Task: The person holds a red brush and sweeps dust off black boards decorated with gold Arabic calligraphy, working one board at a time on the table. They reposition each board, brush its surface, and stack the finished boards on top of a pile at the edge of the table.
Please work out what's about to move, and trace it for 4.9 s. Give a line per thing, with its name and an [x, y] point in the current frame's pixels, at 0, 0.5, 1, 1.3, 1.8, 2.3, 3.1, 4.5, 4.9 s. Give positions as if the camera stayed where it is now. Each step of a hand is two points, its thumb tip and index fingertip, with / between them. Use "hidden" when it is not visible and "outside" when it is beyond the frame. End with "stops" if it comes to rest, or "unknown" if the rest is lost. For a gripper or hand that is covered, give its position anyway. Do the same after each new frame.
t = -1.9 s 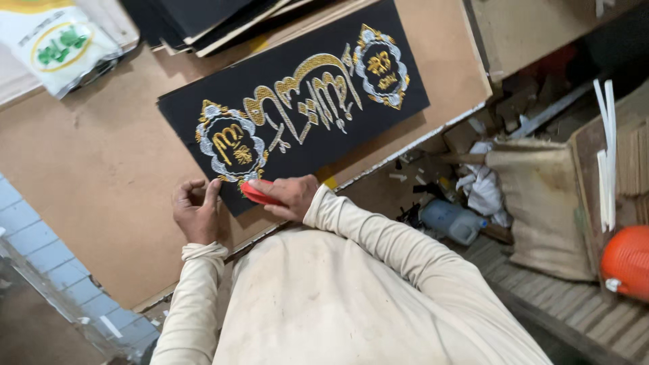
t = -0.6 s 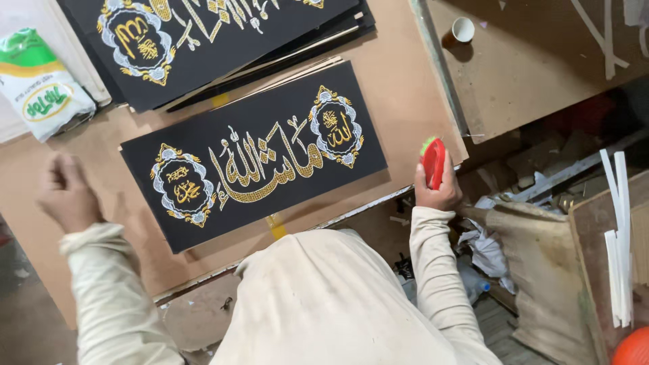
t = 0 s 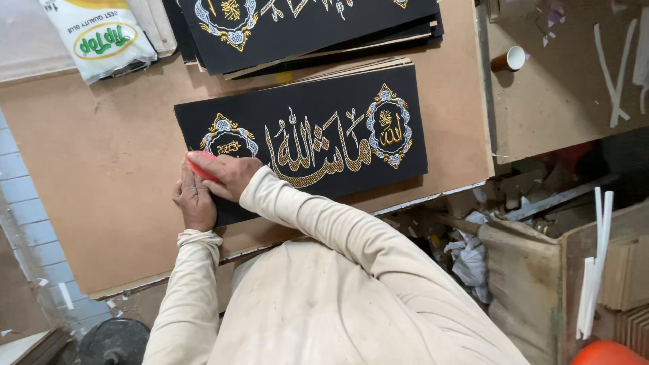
red hand brush: [205, 166] [448, 83] [183, 149] [474, 179] [228, 239] [487, 188] [512, 201] [113, 197] [412, 149]
black Mashallah calligraphy board: [306, 144] [306, 144] [306, 144] [306, 144] [306, 144] [298, 139] [266, 31] stops
left hand: [201, 169]/[189, 149] [202, 169]/[188, 147] [203, 171]/[188, 149] [205, 174]/[190, 151] [198, 169]/[185, 148] [201, 175]/[191, 177] [138, 77]/[127, 69] [206, 168]/[185, 146] [206, 174]/[191, 154]
right hand: [210, 175]/[195, 139] [431, 75]/[468, 56] [192, 167]/[184, 130] [456, 161]/[475, 158] [238, 255]/[207, 241] [473, 173]/[502, 158] [499, 197]/[528, 188] [109, 203]/[93, 184] [395, 144]/[419, 126]

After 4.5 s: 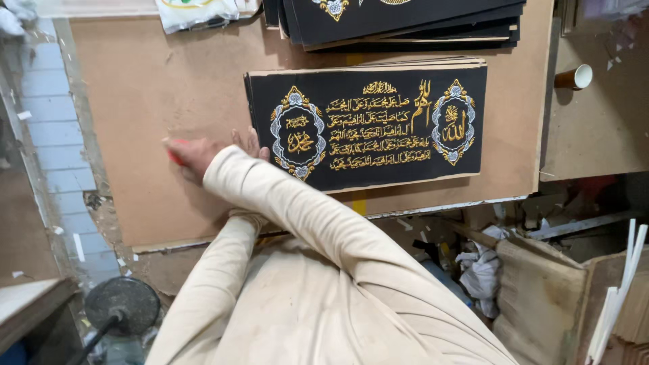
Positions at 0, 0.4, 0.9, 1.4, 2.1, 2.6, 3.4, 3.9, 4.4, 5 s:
red hand brush: [180, 155] [476, 152] [303, 178] [359, 155] [415, 99] [407, 143] [559, 177] [532, 189] [299, 150] [237, 89]
black board with multi-line gold text: [370, 129] [370, 129] [370, 129] [365, 126] [363, 124] [357, 126] [392, 103] outside stops
left hand: [270, 140]/[253, 114] [268, 146]/[254, 124] [262, 151]/[256, 135] [265, 152]/[248, 140] [268, 148]/[249, 138] [266, 147]/[251, 144] [272, 109]/[276, 98] [247, 65]/[226, 58] [260, 127]/[245, 103] [263, 131]/[245, 104]
right hand: [175, 160]/[163, 138] [457, 144]/[489, 129] [318, 191]/[309, 170] [371, 158]/[378, 129] [421, 106]/[430, 84] [420, 133]/[423, 112] [546, 175]/[577, 165] [519, 185]/[549, 173] [315, 166]/[303, 137] [236, 94]/[232, 51]

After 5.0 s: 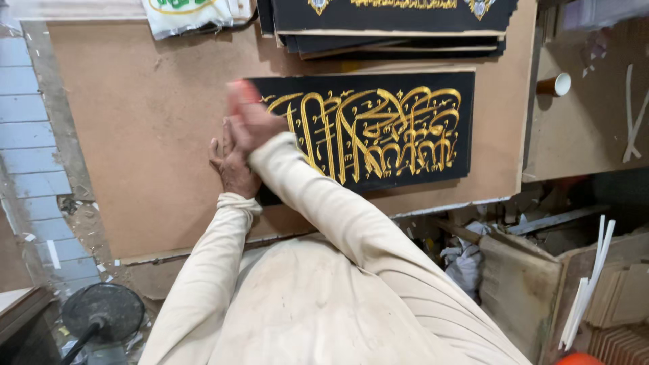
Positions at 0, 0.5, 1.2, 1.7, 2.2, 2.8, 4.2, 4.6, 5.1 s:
red hand brush: [241, 98] [364, 110] [348, 174] [360, 177] [407, 128] [541, 132] [473, 156] [294, 125] [263, 219]
black board with large gold calligraphy: [363, 134] [363, 134] [359, 139] [371, 132] [382, 134] [416, 133] [499, 68] stops
left hand: [265, 139]/[247, 112] [257, 139]/[245, 114] [262, 147]/[250, 126] [259, 146]/[250, 127] [265, 141]/[256, 125] [268, 163]/[260, 125] [257, 177]/[243, 157] [261, 209]/[245, 180] [256, 212]/[240, 177]
right hand: [240, 104]/[237, 61] [337, 120]/[355, 92] [350, 189]/[360, 170] [378, 182]/[382, 163] [404, 142]/[415, 120] [528, 131]/[555, 115] [458, 158]/[481, 139] [293, 139]/[299, 106] [270, 231]/[245, 211]

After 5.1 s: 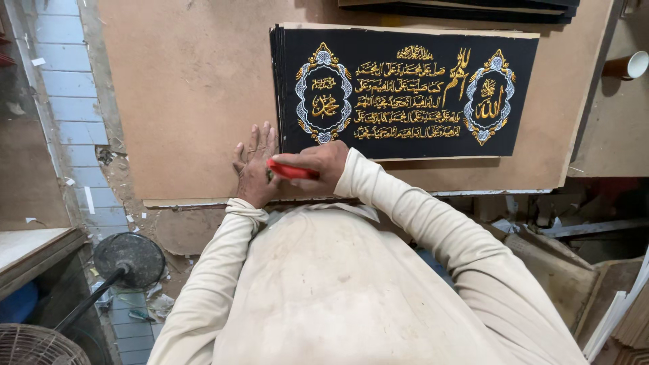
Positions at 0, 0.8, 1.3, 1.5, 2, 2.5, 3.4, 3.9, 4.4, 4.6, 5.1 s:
red hand brush: [291, 169] [333, 147] [392, 105] [481, 100] [344, 103] [599, 74] outside [367, 97] [636, 75] [543, 56] [290, 88]
black board with multi-line gold text: [406, 93] [406, 93] [405, 92] [396, 92] [399, 90] [393, 93] outside outside stops
left hand: [283, 167]/[271, 127] [290, 168]/[263, 127] [309, 150]/[278, 105] [314, 133]/[276, 100] [312, 132]/[277, 98] [310, 125]/[282, 98] [286, 19]/[277, 3] [299, 104]/[284, 84] [293, 107]/[281, 86] [294, 109]/[285, 86] [295, 106]/[286, 81]
right hand: [297, 183]/[275, 157] [343, 157]/[351, 135] [401, 125]/[419, 98] [474, 110]/[496, 88] [349, 105]/[342, 78] [617, 72]/[609, 68] outside [370, 113]/[387, 104] [612, 61]/[622, 78] [527, 38]/[536, 58] [292, 102]/[309, 99]

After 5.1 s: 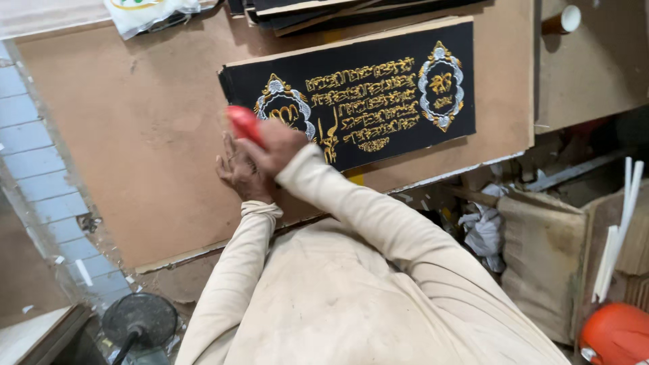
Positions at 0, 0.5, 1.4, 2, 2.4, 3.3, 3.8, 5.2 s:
red hand brush: [243, 125] [347, 141] [544, 161] [557, 118] [523, 92] [451, 98] [263, 173] [526, 25]
black board with multi-line gold text: [353, 101] [353, 101] [355, 110] outside outside stops
black board with two-line gold verse: hidden hidden hidden [353, 104] [353, 104] [348, 92] [352, 88] [350, 102]
left hand: [254, 139]/[239, 117] [254, 143]/[240, 123] [240, 166]/[234, 159] [175, 34]/[164, 27] [322, 108]/[310, 102] [258, 177]/[246, 169] [258, 182]/[251, 173] [260, 154]/[253, 157]
right hand: [249, 138]/[265, 131] [353, 155]/[366, 160] [535, 150]/[540, 171] [545, 113]/[549, 135] [512, 92]/[521, 112] [435, 104]/[452, 109] [266, 173]/[270, 158] [505, 12]/[528, 13]

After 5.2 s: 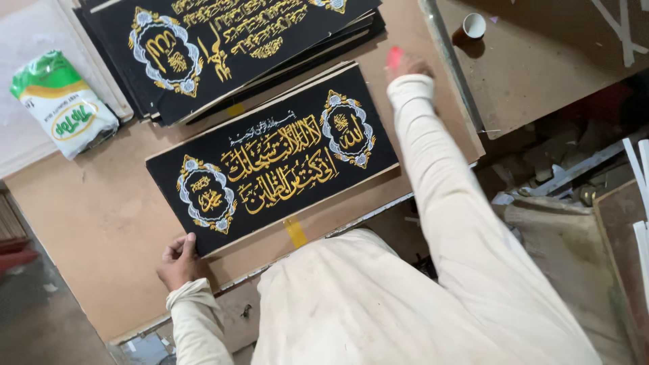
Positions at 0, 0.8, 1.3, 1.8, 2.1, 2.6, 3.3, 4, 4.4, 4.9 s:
red hand brush: [396, 59] [487, 99] [289, 160] [361, 70] [244, 149] [422, 129] [177, 236] [185, 184] [422, 81] [389, 132]
black board with two-line gold verse: [274, 160] [218, 34] [226, 48] stops
black Mashallah calligraphy board: hidden [267, 163] [267, 163] [267, 163] [267, 163] [267, 163] [267, 163] [264, 170] [365, 115] [365, 135]
black board with ornate medallions: hidden hidden hidden hidden hidden hidden hidden [148, 160] [345, 132] [364, 114]
left hand: [189, 226]/[188, 229] [51, 135]/[72, 126] [166, 207]/[149, 192] [171, 206]/[157, 193] [173, 207]/[159, 195] [172, 208]/[159, 196] [183, 254]/[179, 254] [189, 241]/[183, 242] [200, 240]/[199, 240] [295, 184]/[269, 173]
right hand: [370, 54]/[394, 48] [473, 100]/[486, 121] [281, 169]/[297, 166] [346, 66]/[364, 73] [238, 165]/[257, 163] [405, 129]/[417, 139] [186, 245]/[191, 226] [174, 194]/[192, 178] [407, 75]/[423, 84] [376, 135]/[394, 140]

